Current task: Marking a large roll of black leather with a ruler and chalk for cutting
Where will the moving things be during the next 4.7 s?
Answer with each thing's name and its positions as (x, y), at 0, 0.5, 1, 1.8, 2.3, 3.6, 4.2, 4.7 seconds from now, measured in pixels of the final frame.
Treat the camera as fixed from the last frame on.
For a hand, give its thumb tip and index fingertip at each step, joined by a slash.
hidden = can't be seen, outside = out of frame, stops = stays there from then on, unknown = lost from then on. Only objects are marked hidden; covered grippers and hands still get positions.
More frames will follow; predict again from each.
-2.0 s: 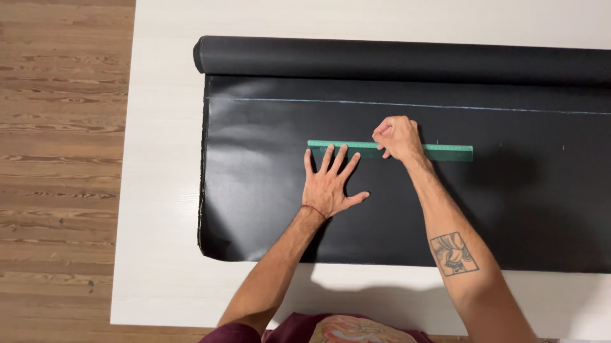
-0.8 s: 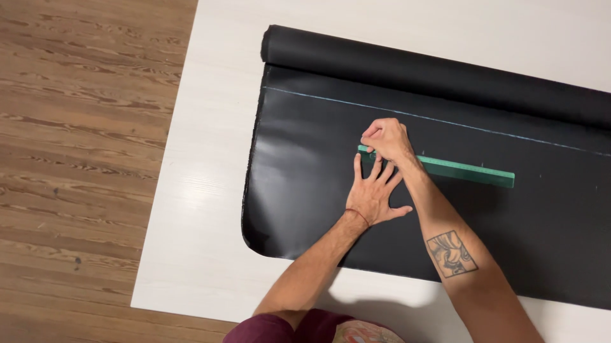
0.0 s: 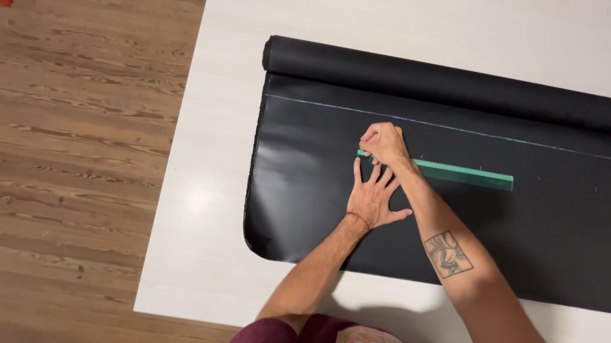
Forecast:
green plastic ruler: (435, 171) (415, 176) (342, 154) (325, 147) (317, 145) (317, 146) (313, 143) (311, 144)
small blue chalk: (362, 143) (434, 177) (380, 186) (370, 180) (365, 177) (366, 172) (300, 132) (301, 131)
left hand: (410, 213)/(404, 172) (388, 216)/(384, 175) (318, 193)/(309, 153) (308, 178)/(289, 147) (307, 175)/(290, 144) (309, 181)/(300, 147) (303, 186)/(297, 146) (302, 187)/(296, 146)
right hand: (359, 146)/(361, 142) (435, 179)/(440, 175) (378, 186)/(379, 185) (370, 179)/(369, 177) (363, 176)/(364, 174) (365, 172)/(364, 170) (300, 133)/(300, 128) (299, 132)/(301, 129)

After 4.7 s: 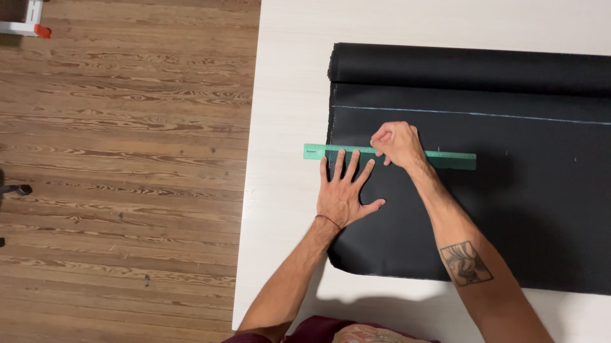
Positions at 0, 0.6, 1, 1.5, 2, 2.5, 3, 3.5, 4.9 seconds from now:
green plastic ruler: (390, 157) (389, 158) (389, 157) (400, 207) (515, 265) outside outside outside outside
small blue chalk: (372, 142) (371, 143) (380, 130) (467, 263) (550, 335) outside outside outside outside
left hand: (385, 202)/(373, 161) (384, 202)/(373, 161) (384, 203)/(373, 161) (379, 253)/(378, 216) (488, 312)/(480, 269) outside outside outside outside
right hand: (371, 144)/(371, 140) (371, 145)/(371, 142) (380, 132)/(380, 126) (474, 263)/(473, 258) (551, 342)/(552, 333) outside outside outside outside

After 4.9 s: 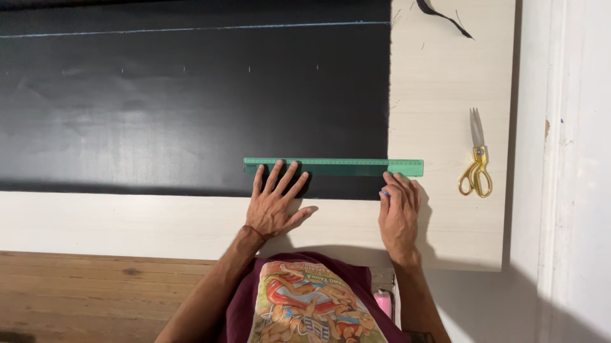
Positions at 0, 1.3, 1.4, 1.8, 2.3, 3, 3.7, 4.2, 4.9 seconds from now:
small blue chalk: (385, 193) (392, 191) (390, 186) (328, 155) (321, 156) (325, 154) (347, 132) (279, 146) (258, 158)
left hand: (314, 208)/(309, 173) (316, 214)/(313, 176) (316, 215)/(313, 177) (316, 214)/(313, 176) (312, 212)/(309, 175) (314, 213)/(311, 175) (314, 215)/(311, 176) (309, 226)/(308, 177) (305, 225)/(307, 183)
right hand: (380, 193)/(383, 192) (387, 189)/(390, 188) (387, 187)/(392, 184) (326, 158)/(327, 152) (320, 158)/(319, 152) (324, 155)/(322, 149) (349, 133)/(350, 126) (279, 152)/(279, 142) (258, 162)/(259, 155)

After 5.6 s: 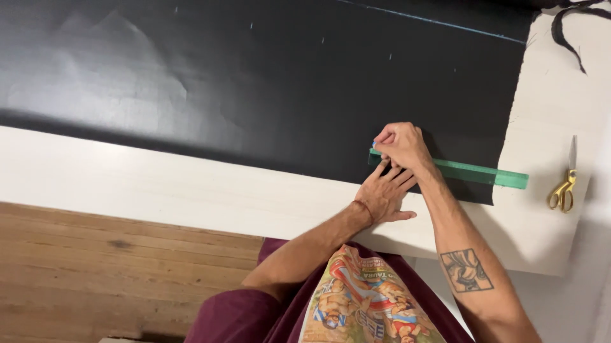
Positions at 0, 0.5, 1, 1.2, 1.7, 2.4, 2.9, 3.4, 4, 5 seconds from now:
green plastic ruler: (448, 170) (444, 174) (356, 165) (344, 162) (332, 155) (328, 149) (328, 148) (326, 150) (320, 146) (316, 145)
small blue chalk: (374, 145) (458, 145) (405, 186) (392, 192) (382, 183) (377, 179) (377, 180) (385, 162) (313, 130) (309, 130)
left hand: (416, 217)/(418, 176) (413, 219)/(417, 174) (327, 209)/(328, 166) (314, 205)/(315, 162) (304, 194)/(302, 157) (303, 191)/(299, 151) (303, 192)/(298, 149) (301, 196)/(296, 151) (293, 198)/(291, 150) (293, 197)/(291, 149)
right hand: (375, 149)/(375, 143) (458, 148)/(462, 141) (404, 188)/(405, 184) (391, 191)/(390, 190) (381, 183)/(381, 180) (377, 182)/(377, 180) (377, 181)/(377, 180) (388, 162)/(389, 159) (312, 133)/(313, 127) (308, 133)/(310, 128)

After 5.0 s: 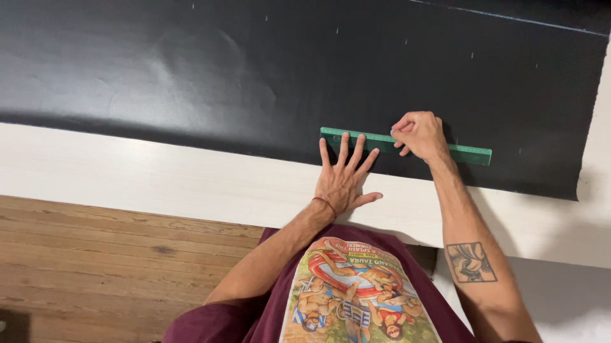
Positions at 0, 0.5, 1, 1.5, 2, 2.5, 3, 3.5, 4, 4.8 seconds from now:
green plastic ruler: (406, 147) (407, 147) (411, 147) (409, 149) (405, 148) (404, 148) (404, 149) (341, 146) (292, 139) (275, 130)
small blue chalk: (392, 132) (392, 132) (449, 90) (343, 125) (328, 125) (328, 121) (328, 119) (384, 155) (340, 170) (331, 166)
left hand: (382, 198)/(377, 151) (381, 198)/(377, 151) (383, 201)/(376, 149) (370, 201)/(369, 152) (369, 201)/(368, 152) (368, 199)/(367, 152) (368, 200)/(367, 152) (301, 186)/(299, 146) (252, 180)/(249, 140) (237, 173)/(232, 132)
right hand: (392, 135)/(392, 130) (391, 135)/(392, 130) (453, 91)/(450, 84) (343, 128)/(344, 119) (328, 127)/(328, 123) (326, 123)/(328, 119) (329, 120)/(329, 115) (385, 154)/(387, 148) (337, 170)/(337, 167) (329, 166)/(330, 164)

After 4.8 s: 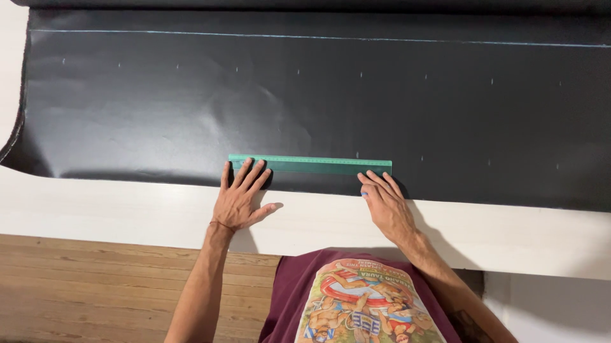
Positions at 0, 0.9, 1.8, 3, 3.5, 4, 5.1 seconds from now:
green plastic ruler: (310, 165) (314, 165) (302, 164) (300, 164) (302, 163) (299, 164) (292, 163)
small blue chalk: (365, 193) (367, 192) (301, 160) (293, 149) (303, 129) (240, 150) (235, 148)
left hand: (279, 206)/(272, 170) (281, 206)/(274, 169) (278, 215)/(274, 170) (278, 215)/(273, 169) (277, 217)/(274, 170) (263, 221)/(265, 173) (263, 218)/(263, 172)
right hand: (363, 194)/(363, 192) (365, 193)/(366, 191) (299, 163)/(301, 156) (294, 150)/(295, 146) (301, 129)/(307, 123) (240, 153)/(241, 146) (234, 150)/(237, 145)

